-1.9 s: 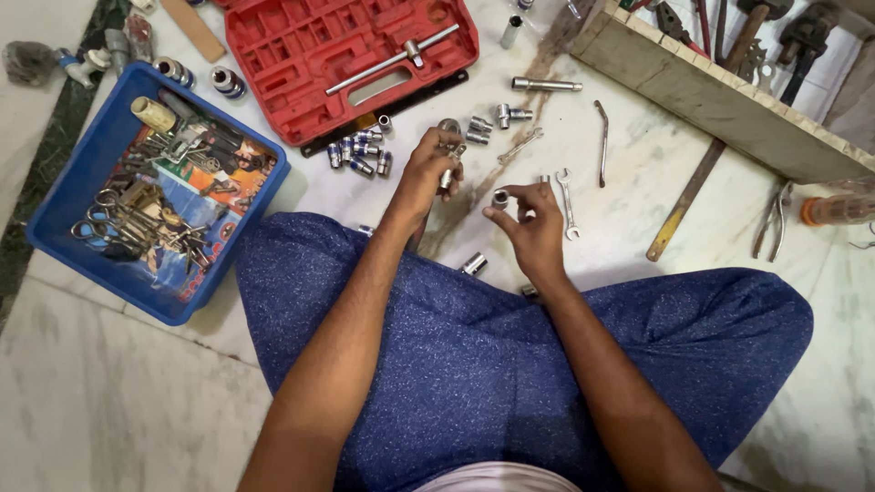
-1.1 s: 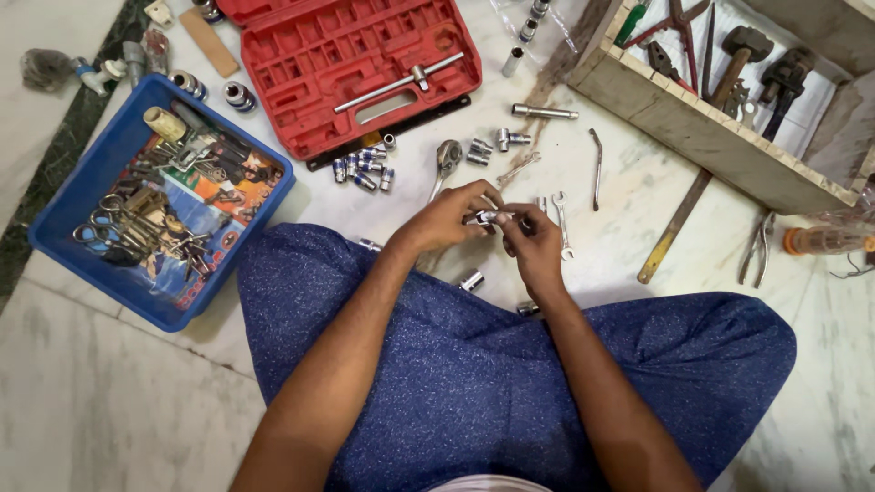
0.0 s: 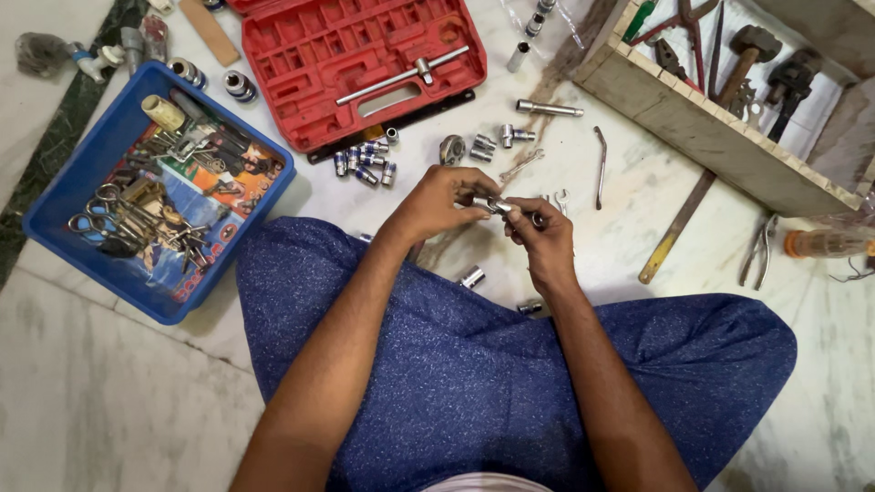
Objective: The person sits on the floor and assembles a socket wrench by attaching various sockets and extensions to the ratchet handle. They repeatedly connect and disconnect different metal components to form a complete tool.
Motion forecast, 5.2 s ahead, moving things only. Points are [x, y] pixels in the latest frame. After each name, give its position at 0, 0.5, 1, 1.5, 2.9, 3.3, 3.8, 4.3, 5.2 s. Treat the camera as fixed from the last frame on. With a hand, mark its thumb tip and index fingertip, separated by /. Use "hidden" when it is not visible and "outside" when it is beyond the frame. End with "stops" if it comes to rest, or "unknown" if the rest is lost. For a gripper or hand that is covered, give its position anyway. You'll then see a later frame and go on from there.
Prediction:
chrome universal joint: [495, 206] [459, 130] [456, 62] stops
chrome socket with blue band: [539, 220] [537, 212] [524, 207] [512, 202] [450, 201] [334, 133] [271, 37] [280, 19] [289, 41]
left hand: [487, 217]/[497, 191] [472, 135]/[465, 119] [458, 67]/[457, 55] [475, 133]/[477, 123] [444, 177]/[443, 175] [334, 110]/[331, 107] [288, 50]/[283, 31] [307, 42]/[290, 10] [381, 121]/[378, 107]
right hand: [510, 213]/[506, 204] [515, 203]/[510, 198] [513, 202]/[506, 202] [516, 212]/[504, 182] [507, 214]/[506, 197] [506, 218]/[503, 201] [505, 212]/[502, 196] [496, 211]/[493, 196] [486, 279]/[465, 263]

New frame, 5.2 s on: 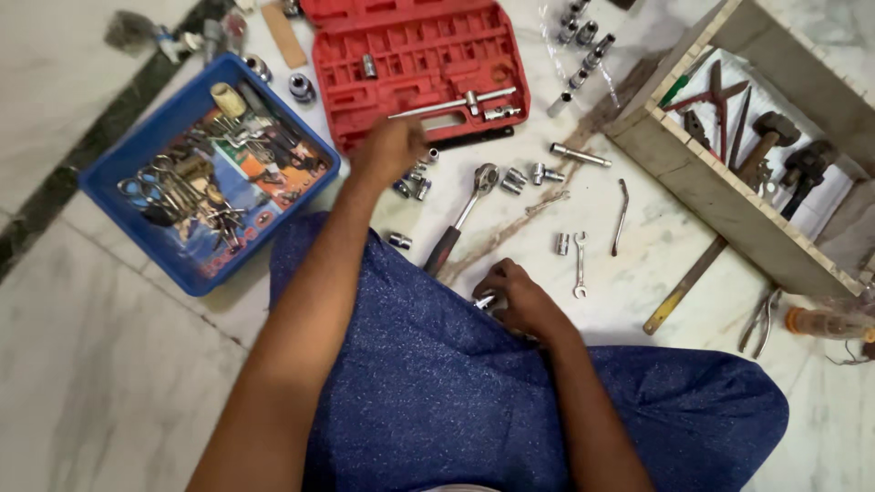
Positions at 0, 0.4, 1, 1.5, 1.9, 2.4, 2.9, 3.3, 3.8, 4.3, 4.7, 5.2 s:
long chrome socket: [485, 301] [501, 278] [532, 236] [541, 229] [501, 249] [403, 146] [364, 136] [363, 134] [365, 135] [368, 143] [371, 150] [371, 150]
short chrome socket with blue band: [399, 241] [407, 236] [418, 229] [445, 197] [481, 236] hidden hidden hidden hidden [382, 140] [353, 103] [345, 76]
left hand: [421, 156]/[421, 143] [400, 253]/[405, 239] [419, 232]/[415, 227] [448, 196]/[456, 184] [505, 250]/[499, 240] [402, 152]/[390, 137] [356, 137]/[352, 126] [337, 127]/[347, 117] [342, 136]/[346, 136] [384, 139]/[392, 111] [360, 115]/[361, 91] [335, 78]/[335, 60]
right hand: [498, 316]/[479, 298] [504, 290]/[505, 271] [549, 244]/[530, 247] [555, 236]/[536, 236] [516, 249]/[497, 250] [521, 246]/[505, 238] [518, 248]/[504, 241] [517, 247]/[506, 239] [518, 245]/[506, 236] [520, 246]/[508, 238] [520, 248]/[509, 240] [517, 262]/[520, 249]

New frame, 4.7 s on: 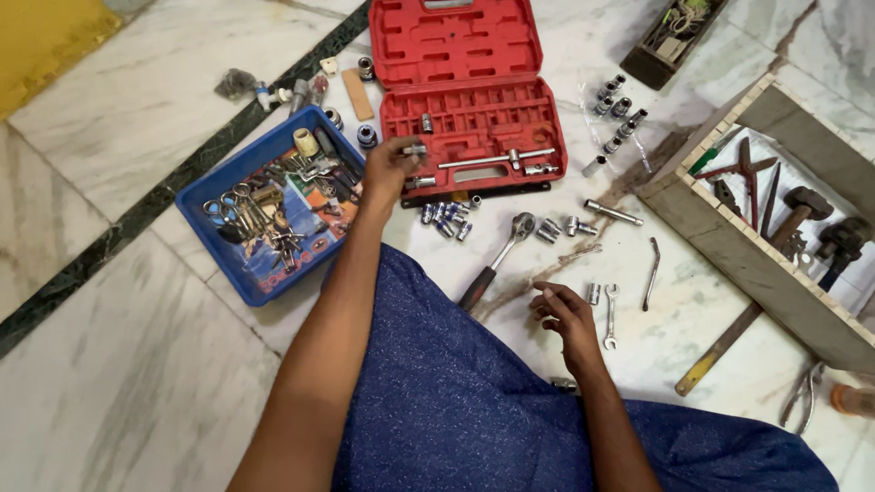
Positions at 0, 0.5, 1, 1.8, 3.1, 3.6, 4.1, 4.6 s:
short chrome socket with blue band: [413, 150] [410, 130] [420, 153] hidden hidden hidden hidden [430, 146]
small chrome socket: [593, 294] [593, 294] [606, 311] [571, 302] [558, 136] [554, 134] stops
left hand: [416, 162]/[421, 142] [400, 130]/[403, 116] [411, 149]/[419, 142] [424, 147]/[420, 131] [426, 153]/[432, 141] [430, 156]/[435, 139] [441, 164]/[439, 143] [439, 160]/[435, 138]
right hand: [546, 293]/[536, 286] [542, 309]/[546, 297] [600, 326]/[624, 315] [571, 320]/[582, 305] [565, 144]/[561, 124] [562, 149]/[556, 125] [563, 153]/[560, 122] [603, 327]/[610, 311]

